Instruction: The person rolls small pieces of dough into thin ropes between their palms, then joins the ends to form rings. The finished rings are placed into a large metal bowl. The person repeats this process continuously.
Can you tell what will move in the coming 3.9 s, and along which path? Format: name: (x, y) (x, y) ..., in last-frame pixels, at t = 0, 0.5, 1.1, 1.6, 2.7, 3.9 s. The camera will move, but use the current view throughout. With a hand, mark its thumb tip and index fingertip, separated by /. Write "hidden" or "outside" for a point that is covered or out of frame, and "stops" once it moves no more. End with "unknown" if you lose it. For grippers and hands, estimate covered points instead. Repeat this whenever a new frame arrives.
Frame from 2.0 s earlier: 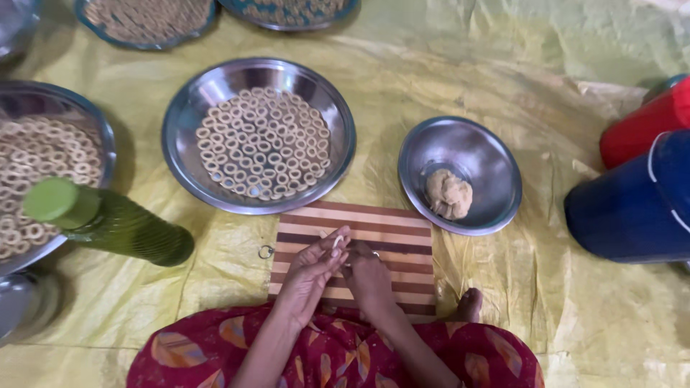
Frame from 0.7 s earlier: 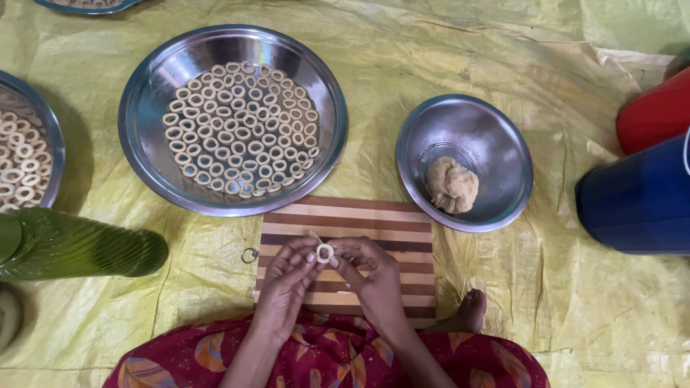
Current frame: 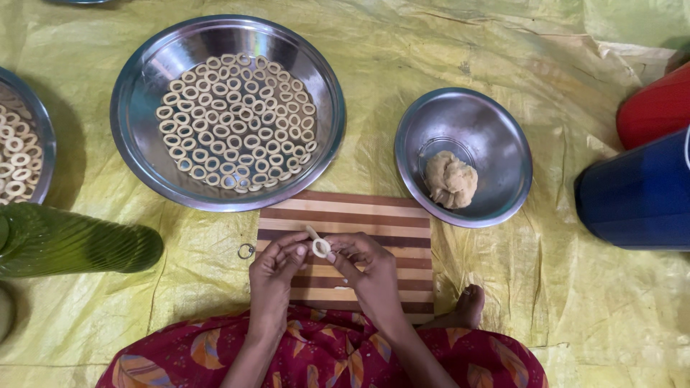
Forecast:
small dough ring: (321, 248) (328, 248) (327, 128) hidden (316, 145) (316, 145)
left hand: (305, 252)/(306, 236) (300, 243)/(302, 227) (298, 231)/(306, 223) (298, 231)/(304, 222) (297, 236)/(302, 229) (324, 271)/(328, 259)
right hand: (329, 258)/(328, 242) (338, 257)/(337, 242) (332, 129)/(324, 124) (335, 134)/(331, 130) (352, 306)/(349, 294) (346, 275)/(347, 262)

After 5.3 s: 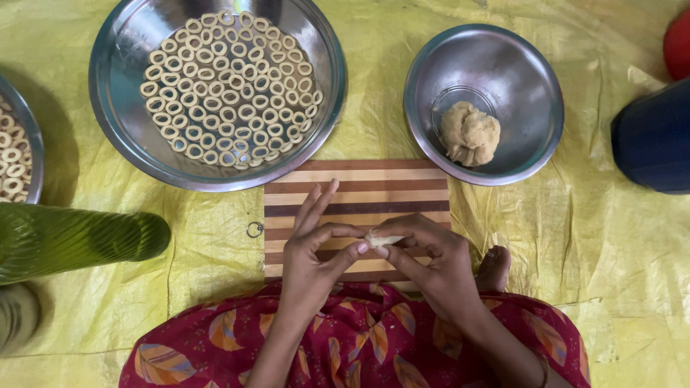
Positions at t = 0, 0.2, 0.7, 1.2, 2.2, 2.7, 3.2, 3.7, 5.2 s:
long thin dough rope: (383, 240) (382, 238) (379, 233) (375, 234) (391, 224) (375, 233) (372, 233) (368, 225) (305, 204)
left hand: (367, 247)/(365, 235) (362, 245)/(365, 233) (363, 243)/(360, 232) (359, 241)/(362, 235) (245, 231)/(240, 223) (263, 224)/(252, 205) (351, 240)/(352, 246) (362, 221)/(369, 207) (310, 201)/(306, 182)
right hand: (382, 250)/(376, 236) (384, 248)/(379, 233) (382, 245)/(378, 228) (386, 239)/(381, 223) (408, 226)/(402, 212) (383, 242)/(377, 223) (387, 227)/(380, 219) (380, 229)/(374, 218) (342, 221)/(333, 215)

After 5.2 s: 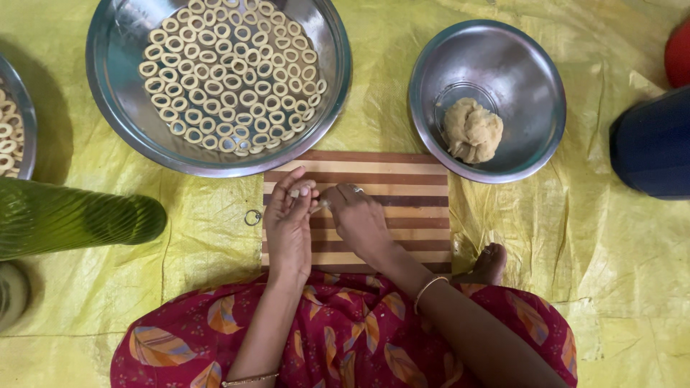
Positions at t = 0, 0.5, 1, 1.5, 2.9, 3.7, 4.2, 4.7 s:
long thin dough rope: (302, 189) (304, 206) hidden hidden (370, 226) (377, 190) (373, 204) (369, 219)
left hand: (307, 185)/(304, 167) (292, 180)/(311, 176) (321, 197)/(344, 175) (306, 203)/(351, 182) (308, 201)/(376, 186) (320, 207)/(373, 186) (314, 207)/(366, 176) (295, 193)/(374, 174)
right hand: (338, 208)/(329, 202) (354, 182)/(341, 169) (317, 204)/(327, 164) (338, 197)/(350, 157) (376, 188)/(380, 143) (336, 183)/(375, 146) (308, 206)/(340, 174) (392, 147)/(408, 90)

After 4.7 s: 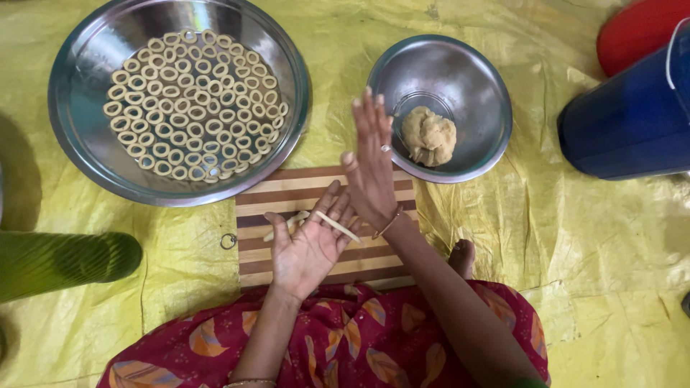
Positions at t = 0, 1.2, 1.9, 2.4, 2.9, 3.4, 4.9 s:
long thin dough rope: (336, 225) hidden (319, 227) (321, 188) (320, 188) (310, 188) (233, 302)
left hand: (263, 207)/(338, 183) (289, 212)/(326, 178) (257, 206)/(311, 198) (310, 203)/(323, 204) (318, 203)/(324, 195) (310, 202)/(315, 196) (202, 298)/(220, 288)
right hand: (348, 155)/(358, 103) (271, 263)/(268, 219) (298, 220)/(297, 208) (330, 166)/(328, 153) (326, 177)/(319, 163) (327, 178)/(323, 168) (307, 212)/(310, 209)

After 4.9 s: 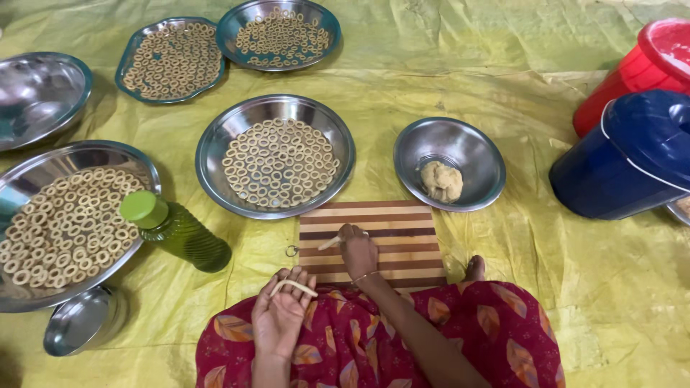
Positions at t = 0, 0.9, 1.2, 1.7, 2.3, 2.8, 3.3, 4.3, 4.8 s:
long thin dough rope: (292, 285) (285, 311) (284, 316) (290, 315) (336, 357) hidden hidden (415, 378) hidden
short dough strip: (333, 241) (367, 253) stops
left hand: (273, 279)/(284, 274) (245, 297)/(278, 276) (241, 303)/(274, 269) (236, 308)/(277, 264) (282, 334)/(331, 300) (379, 361)/(425, 338) (380, 360)/(425, 333) (365, 356)/(416, 324) (353, 352)/(391, 318)
right hand: (342, 241)/(343, 239) (378, 254)/(375, 245) (408, 295)/(411, 276) (409, 372)/(400, 334) outside/(415, 332) outside/(369, 336) outside/(392, 329) (420, 298)/(421, 254) (376, 323)/(385, 281)

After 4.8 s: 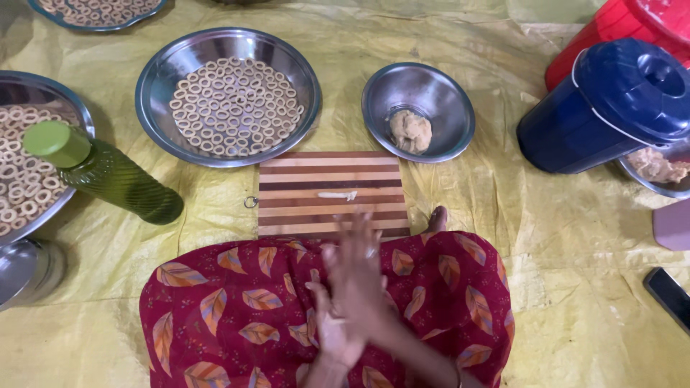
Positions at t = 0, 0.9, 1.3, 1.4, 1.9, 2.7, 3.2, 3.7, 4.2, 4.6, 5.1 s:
long thin dough rope: hidden hidden (349, 296) (358, 284) (333, 279) (362, 239) (351, 240) (342, 254) (343, 252) (344, 255) (319, 211)
left hand: (310, 285)/(351, 258) (307, 282)/(348, 254) (305, 279)/(346, 253) (307, 280)/(347, 254) (300, 274)/(343, 246) (334, 253)/(355, 248) (340, 260)/(345, 255) (336, 259)/(337, 252) (342, 261)/(343, 252) (342, 263)/(340, 256) (305, 208)/(319, 204)
right hand: (331, 253)/(345, 216) (326, 256)/(343, 220) (351, 234)/(350, 197) (340, 219)/(347, 187) (335, 243)/(339, 208) (373, 242)/(366, 231) (367, 244)/(357, 232) (353, 259)/(348, 248) (353, 259)/(350, 253) (355, 259)/(351, 255) (360, 196)/(354, 193)

